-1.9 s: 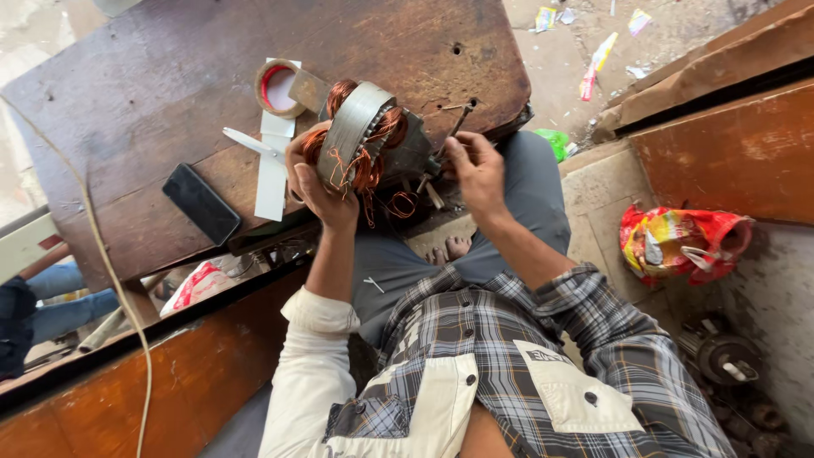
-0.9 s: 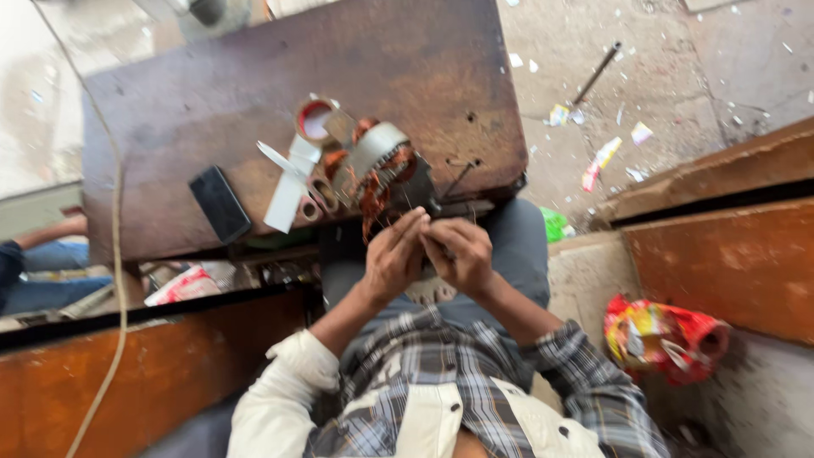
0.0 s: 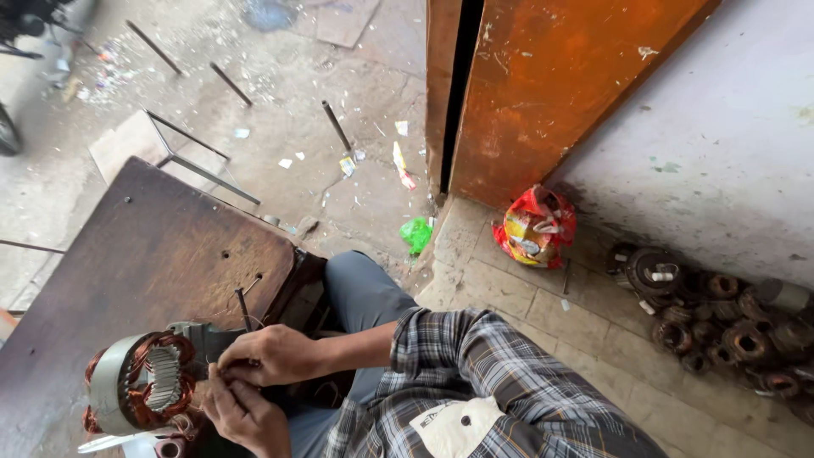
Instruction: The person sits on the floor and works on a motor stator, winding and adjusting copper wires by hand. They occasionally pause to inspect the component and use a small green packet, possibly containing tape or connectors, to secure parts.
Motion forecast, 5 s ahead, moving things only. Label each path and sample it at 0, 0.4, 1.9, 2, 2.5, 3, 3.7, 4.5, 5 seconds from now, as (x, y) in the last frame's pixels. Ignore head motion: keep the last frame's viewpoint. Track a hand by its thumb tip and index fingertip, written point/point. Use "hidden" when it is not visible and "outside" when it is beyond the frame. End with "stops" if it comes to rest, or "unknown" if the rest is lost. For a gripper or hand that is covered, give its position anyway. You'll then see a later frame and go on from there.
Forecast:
left hand: (232, 383)/(210, 368) (239, 391)/(222, 384) (293, 356)/(265, 352) (292, 357)/(260, 352) (274, 360)/(260, 351) (262, 355)/(256, 349) (257, 358)/(256, 347) (276, 345)/(281, 334) (281, 343)/(285, 331)
right hand: (232, 383)/(217, 369) (223, 352)/(210, 351) (290, 354)/(279, 357) (286, 358)/(278, 359) (293, 354)/(294, 347) (291, 347)/(280, 345) outside outside outside

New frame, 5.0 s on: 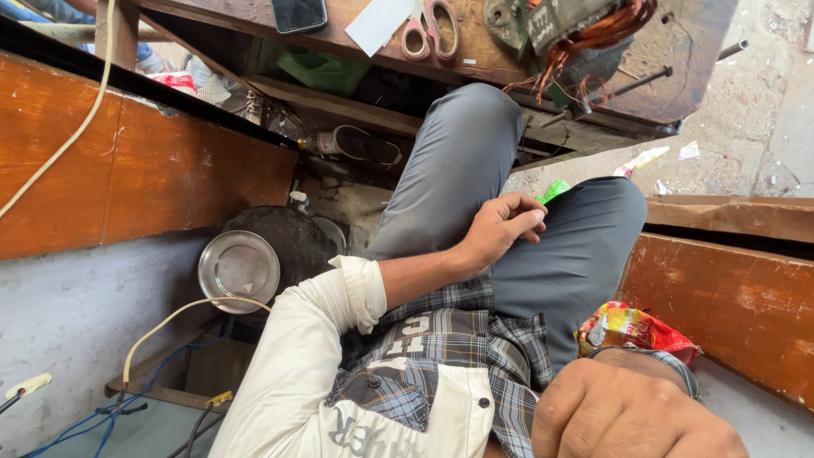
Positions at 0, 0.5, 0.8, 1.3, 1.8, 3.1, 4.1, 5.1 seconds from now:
left hand: (537, 214)/(543, 213) (522, 205)/(526, 204) (517, 204)/(520, 205) (518, 208)/(522, 209) (508, 204)/(512, 205) (504, 207)/(509, 211) (496, 207)/(501, 211) (498, 204)/(505, 210)
right hand: outside/(665, 455) outside outside (689, 440)/(670, 444) outside outside (668, 271)/(628, 307) (674, 333)/(634, 347)

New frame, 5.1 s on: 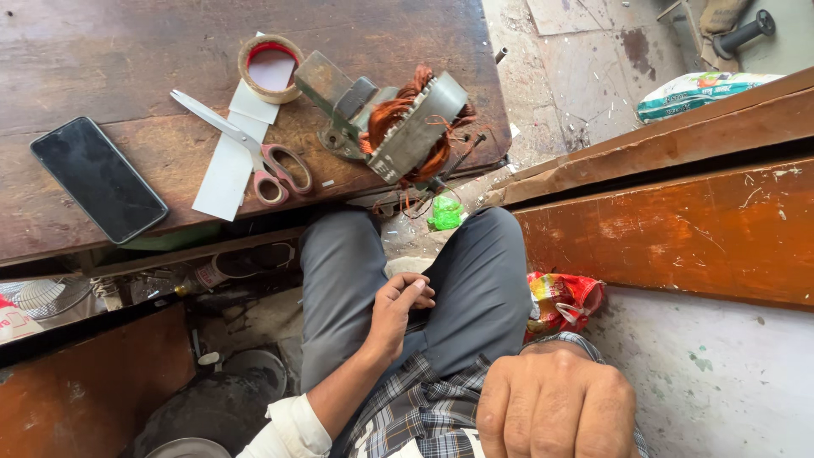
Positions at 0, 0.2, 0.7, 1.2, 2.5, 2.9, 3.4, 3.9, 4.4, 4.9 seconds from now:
motor stator with copper windings: (417, 127) (417, 127) (417, 127) (410, 155) (405, 150) (421, 151) (431, 151) (460, 159) (460, 159) (438, 153)
left hand: (420, 281)/(428, 280) (422, 282)/(429, 280) (372, 269)/(369, 256) (348, 196)/(334, 143) (403, 206)/(366, 181) (412, 206)/(350, 182) (413, 207)/(350, 180) (421, 207)/(350, 182) (388, 159)/(366, 92) (399, 150)/(385, 120)
right hand: outside/(593, 449) outside (454, 222)/(446, 228) (389, 236)/(383, 235) (390, 239)/(384, 236) (393, 239)/(386, 239) (392, 238)/(385, 238) (396, 238)/(386, 237) (499, 206)/(500, 199) (418, 191)/(419, 159)

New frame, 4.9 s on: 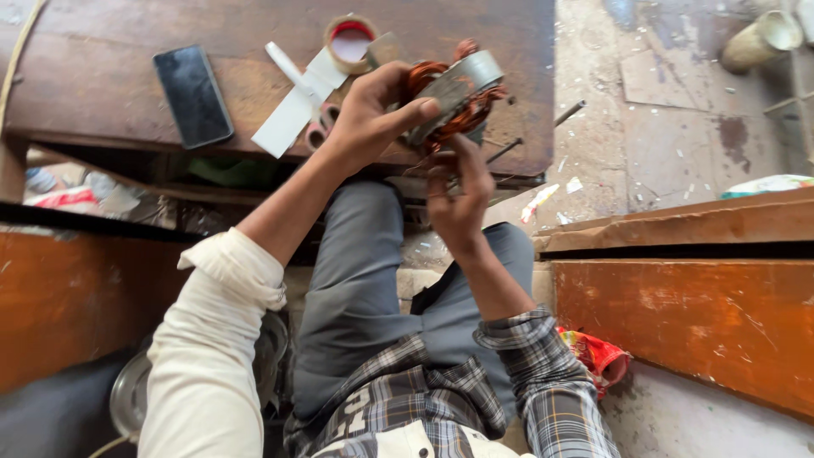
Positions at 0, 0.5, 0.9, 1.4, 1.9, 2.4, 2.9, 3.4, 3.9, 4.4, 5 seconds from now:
motor stator with copper windings: (455, 97) (460, 97) (467, 93) (461, 78) (461, 86) (478, 78) (490, 75) (492, 78) (489, 83) (488, 83) (449, 99)
left hand: (431, 107)/(430, 84) (449, 104)/(426, 86) (448, 99)/(436, 46) (484, 107)/(485, 84) (473, 119)/(470, 72) (479, 112)/(503, 80) (500, 92)/(506, 70) (481, 107)/(509, 35) (480, 108)/(500, 76) (486, 106)/(504, 80) (377, 170)/(367, 145)
right hand: (440, 157)/(449, 127) (454, 125)/(460, 145) (477, 114)/(494, 111) (506, 105)/(514, 96) (505, 89)/(508, 76) (517, 85)/(515, 78) (502, 97)/(509, 80) (503, 94)/(505, 80) (512, 86)/(502, 85) (499, 93)/(505, 85) (425, 173)/(437, 154)

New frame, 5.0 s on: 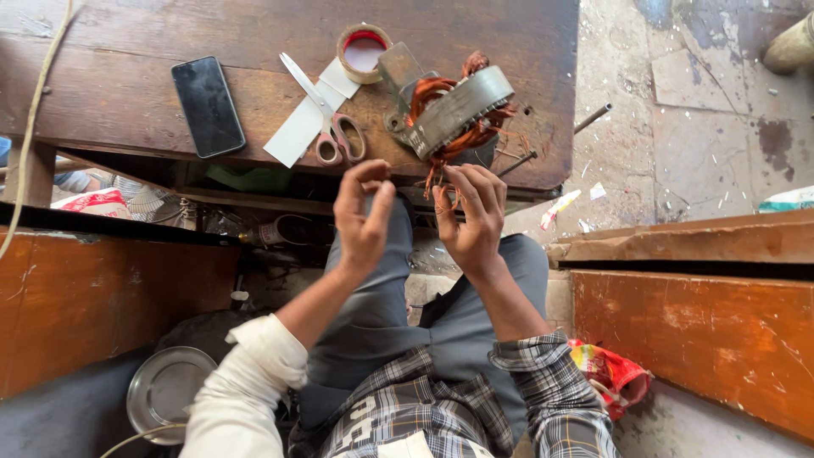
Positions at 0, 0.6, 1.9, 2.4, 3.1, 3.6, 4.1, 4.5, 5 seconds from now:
left hand: (392, 185)/(384, 161) (433, 214)/(431, 199) (430, 204)/(426, 191) (428, 203)/(423, 190) (446, 196)/(427, 165) (448, 201)/(421, 159) (458, 210)/(427, 160) (473, 218)/(440, 164) (479, 235)/(437, 164)
right hand: (440, 190)/(453, 172) (433, 171)/(454, 166) (437, 167)/(450, 162) (438, 172)/(455, 159) (449, 174)/(462, 158) (450, 171)/(466, 155) (450, 171)/(473, 155) (449, 176)/(470, 157) (452, 183)/(469, 160)

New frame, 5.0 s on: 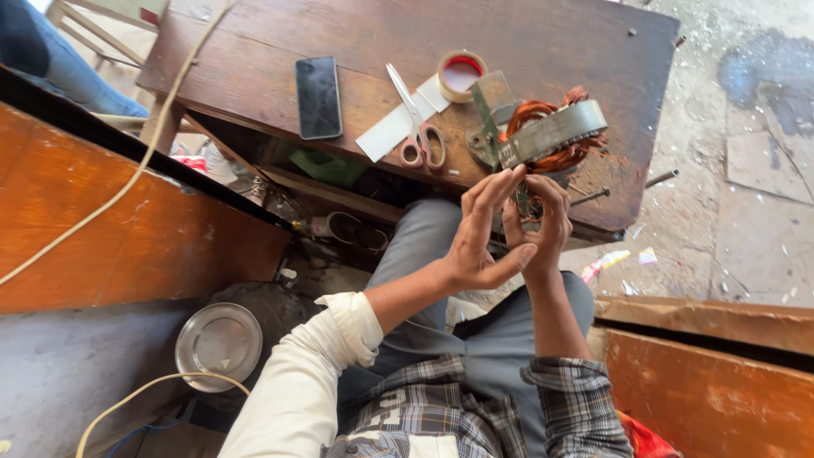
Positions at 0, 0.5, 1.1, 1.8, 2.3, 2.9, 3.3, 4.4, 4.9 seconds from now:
left hand: (532, 247)/(506, 173) (534, 260)/(511, 182) (433, 301)/(418, 239) (427, 296)/(414, 240) (429, 295)/(418, 241) (436, 293)/(427, 240) (440, 296)/(433, 243) (428, 292)/(418, 242) (426, 292)/(415, 241)
right hand: (510, 199)/(532, 180) (509, 205)/(530, 183) (518, 344)/(560, 324) (446, 302)/(453, 289) (441, 309)/(443, 296) (436, 303)/(438, 295) (436, 308)/(437, 303) (444, 307)/(448, 300) (448, 309)/(451, 304)

